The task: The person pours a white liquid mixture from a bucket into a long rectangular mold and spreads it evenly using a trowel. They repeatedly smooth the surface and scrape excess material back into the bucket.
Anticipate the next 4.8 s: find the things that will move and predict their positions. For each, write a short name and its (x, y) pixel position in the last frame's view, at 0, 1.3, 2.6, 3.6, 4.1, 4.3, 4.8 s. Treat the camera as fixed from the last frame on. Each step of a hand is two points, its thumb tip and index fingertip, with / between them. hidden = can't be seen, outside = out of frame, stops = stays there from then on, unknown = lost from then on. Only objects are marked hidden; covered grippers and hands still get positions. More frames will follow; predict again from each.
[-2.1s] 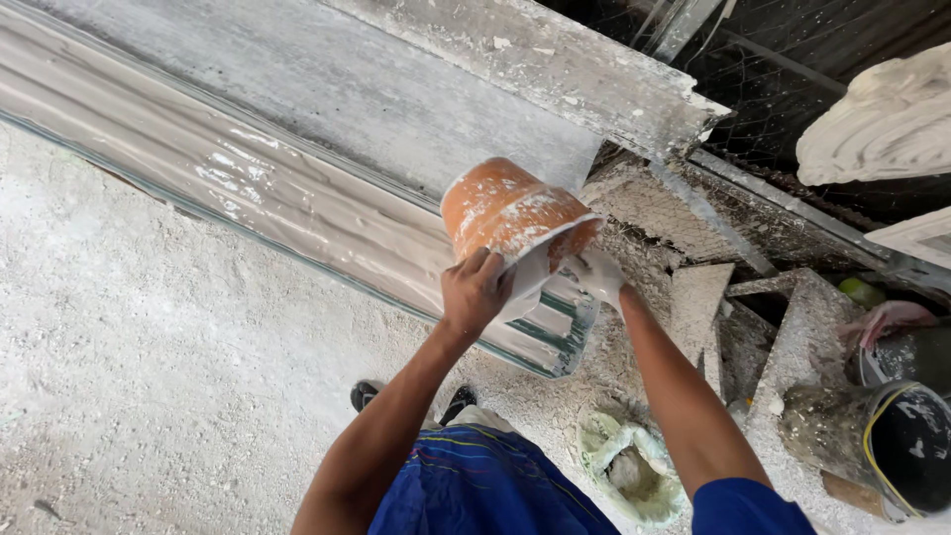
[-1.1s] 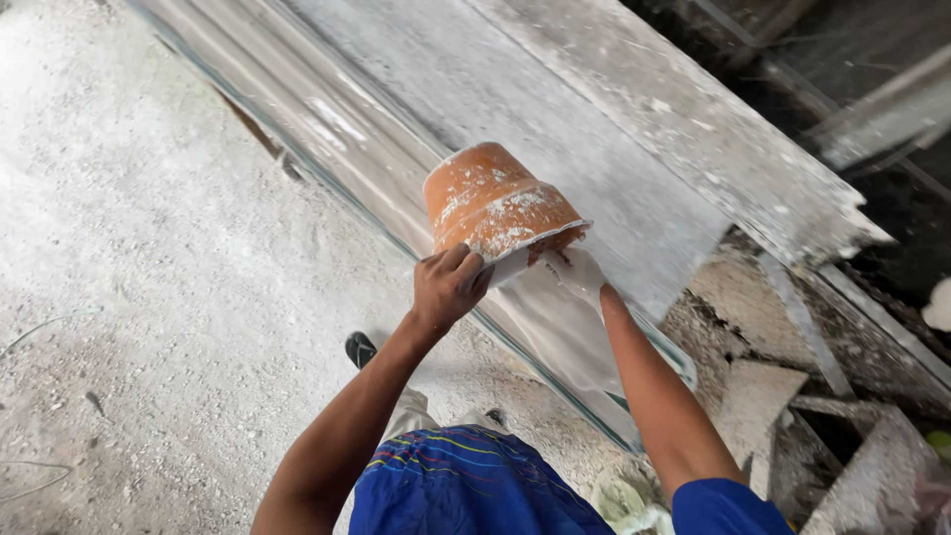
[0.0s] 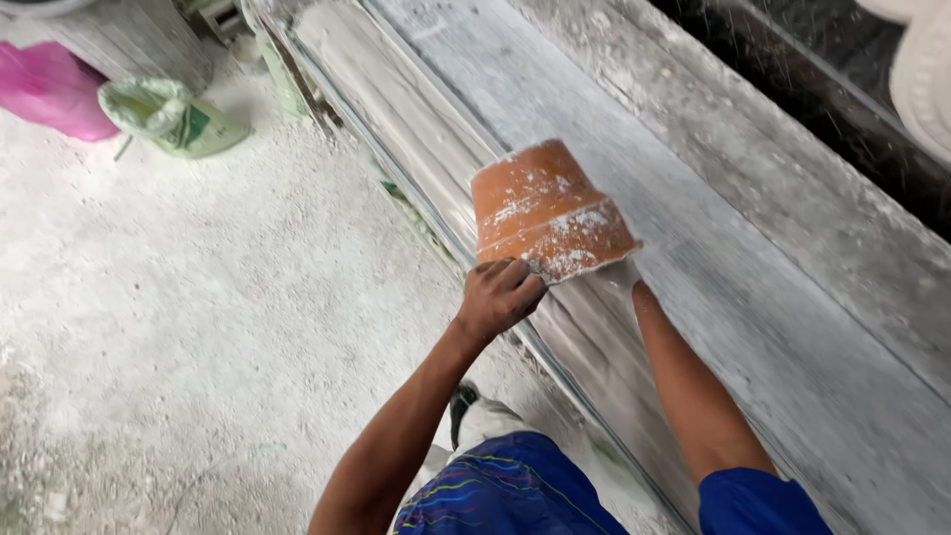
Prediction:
orange plastic bucket: (550, 215) outside outside outside outside outside outside
left hand: (535, 278)/(525, 291) outside outside outside outside outside (392, 11)/(382, 5)
right hand: (593, 241)/(589, 245) (434, 49)/(415, 55) (360, 13)/(371, 0) (389, 9)/outside (387, 15)/(396, 8) (399, 31)/(397, 29) (425, 58)/(419, 48)

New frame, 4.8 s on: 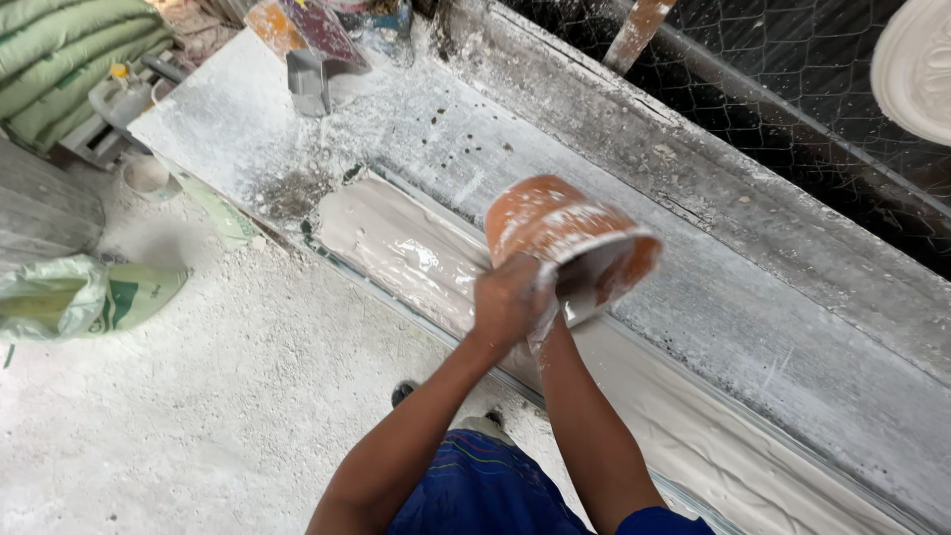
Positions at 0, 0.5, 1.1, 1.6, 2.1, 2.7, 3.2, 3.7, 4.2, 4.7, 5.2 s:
orange plastic bucket: (569, 251) (444, 216) (326, 252) (271, 236) (436, 154) (720, 331) (792, 392) (718, 318) (790, 423) (810, 404) (781, 357)
left hand: (548, 277)/(538, 277) (412, 236)/(410, 252) (283, 314)/(295, 331) (224, 292)/(228, 309) (374, 179)/(368, 190) (697, 334)/(687, 332) (775, 351)/(764, 350) (679, 324)/(672, 331) (758, 393)/(749, 387) (773, 419)/(762, 416) (732, 379)/(716, 390)
right hand: (534, 259)/(519, 247) (588, 305)/(585, 309) (480, 236)/(472, 238) (454, 191)/(448, 208) (587, 295)/(590, 301) (699, 306)/(694, 299) (694, 332)/(685, 333) (790, 405)/(772, 420) (701, 309)/(690, 292) (719, 338)/(718, 311) (732, 368)/(718, 344)

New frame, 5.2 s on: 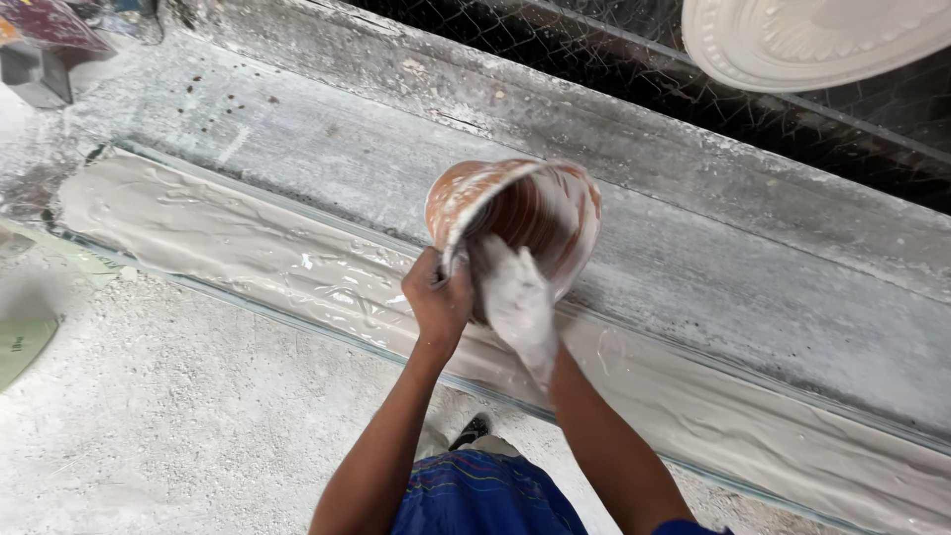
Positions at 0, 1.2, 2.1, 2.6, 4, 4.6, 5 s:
orange plastic bucket: (514, 235) (552, 260) (253, 145) (36, 106) outside stops
maroon plaster-flecked scraper: (56, 25) (56, 25) (56, 25) (56, 25) (115, 55) (115, 171) (63, 179)
left hand: (458, 255)/(449, 269) (508, 274)/(499, 278) (191, 190)/(204, 209) (23, 156)/(24, 160) (186, 103)/(179, 102) (114, 202)/(103, 184) (99, 227)/(81, 214)
right hand: (524, 275)/(504, 255) (538, 301)/(549, 266) (456, 257)/(459, 273) (332, 201)/(331, 220) (346, 243)/(337, 262) (227, 227)/(219, 219) (221, 230)/(204, 214)

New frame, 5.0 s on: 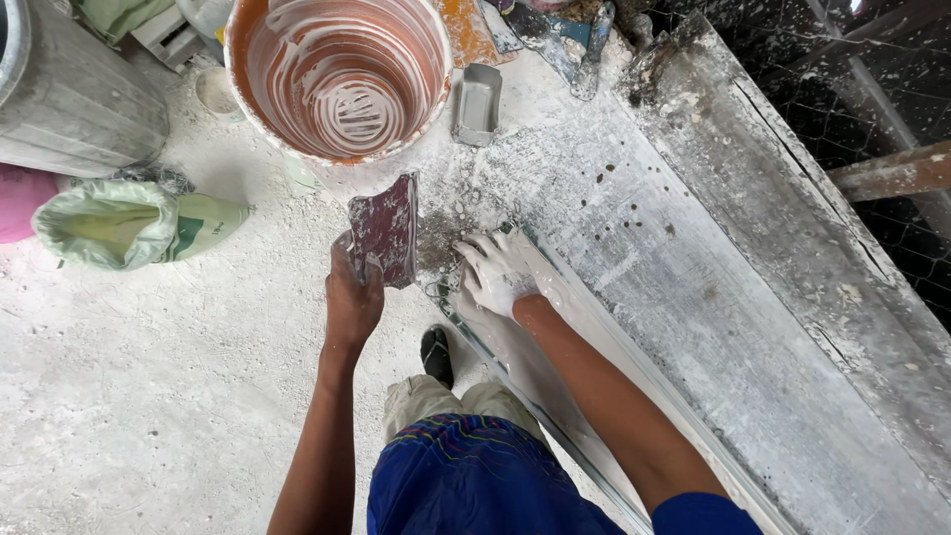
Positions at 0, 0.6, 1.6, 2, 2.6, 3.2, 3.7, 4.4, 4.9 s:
maroon plaster-flecked scraper: (385, 232) (433, 235) (467, 260) (470, 267) (476, 243) (404, 228) (477, 277) (494, 303) (451, 237)
left hand: (372, 260)/(358, 235) (414, 260)/(414, 235) (477, 294)/(479, 259) (478, 306)/(487, 264) (463, 273)/(467, 237) (389, 280)/(384, 243) (490, 319)/(493, 290) (502, 343)/(501, 303) (435, 280)/(436, 249)
right hand: (470, 274)/(457, 243) (467, 302)/(467, 291) (485, 315)/(486, 294) (486, 322)/(487, 298) (482, 313)/(482, 299) (458, 256)/(465, 245) (503, 334)/(505, 307) (493, 329)/(492, 310) (463, 306)/(465, 292)

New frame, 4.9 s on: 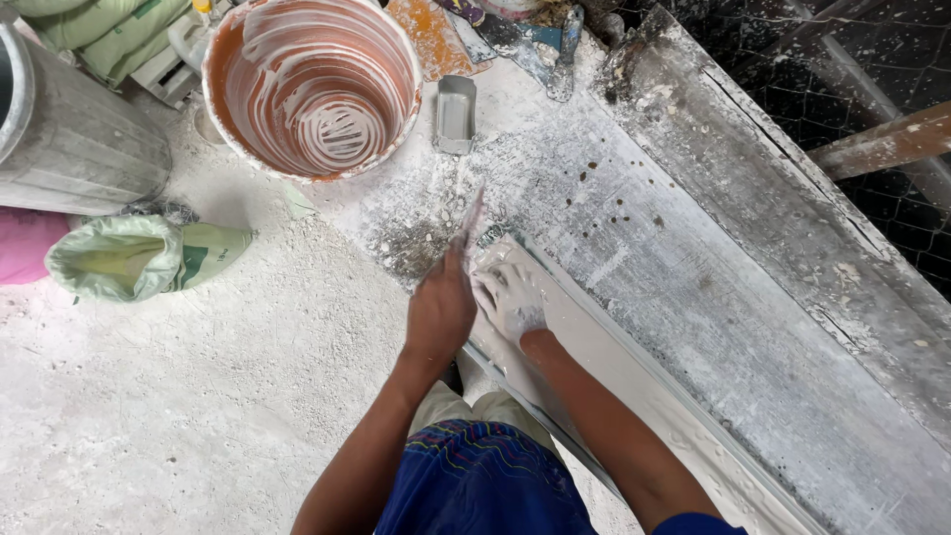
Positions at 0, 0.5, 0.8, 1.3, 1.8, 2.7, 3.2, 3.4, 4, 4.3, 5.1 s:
maroon plaster-flecked scraper: (468, 230) (455, 222) (472, 236) (468, 247) (452, 225) (428, 217) (420, 213) (427, 207) (450, 259) (446, 255) (404, 234)
left hand: (459, 276)/(454, 244) (443, 278)/(437, 238) (458, 285)/(455, 250) (471, 281)/(467, 248) (443, 270)/(436, 238) (418, 264)/(413, 220) (408, 256)/(407, 220) (410, 235)/(412, 202) (451, 290)/(455, 264) (444, 293)/(448, 263) (387, 277)/(388, 248)
right hand: (481, 295)/(481, 280) (485, 289)/(488, 273) (482, 299)/(481, 277) (490, 262)/(498, 248) (491, 258)/(500, 238) (465, 309)/(457, 295) (465, 281)/(455, 251) (457, 272)/(439, 226) (488, 284)/(481, 274) (485, 287)/(479, 278) (455, 241)/(456, 236)

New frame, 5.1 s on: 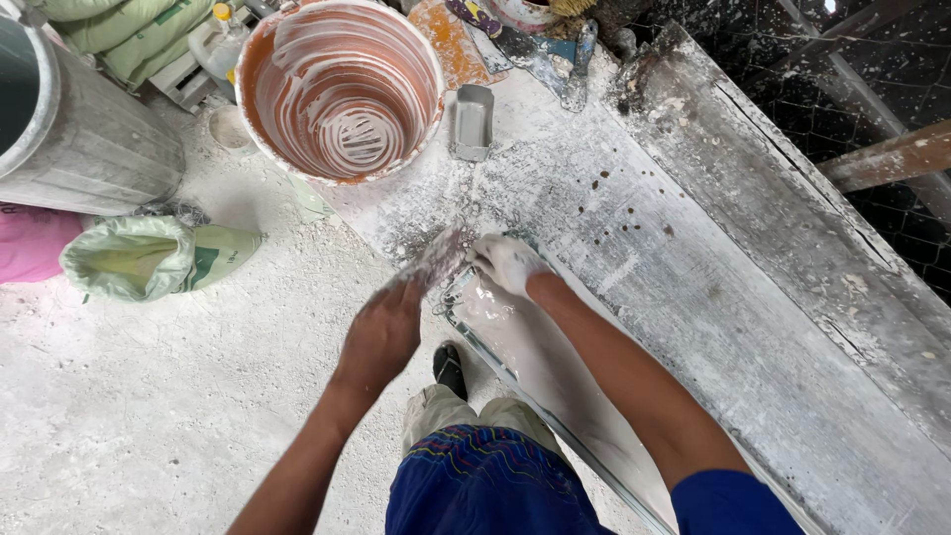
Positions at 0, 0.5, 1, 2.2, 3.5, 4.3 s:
maroon plaster-flecked scraper: (431, 265) (424, 282) (502, 275) (519, 282) (706, 461) outside
left hand: (415, 304)/(416, 277) (419, 334)/(421, 305) (515, 313)/(511, 279) (536, 310)/(516, 279) (719, 493)/(687, 457) outside
right hand: (476, 271)/(477, 266) (485, 256)/(479, 251) (496, 306)/(491, 294) (521, 302)/(509, 283) (674, 447)/(651, 424) outside

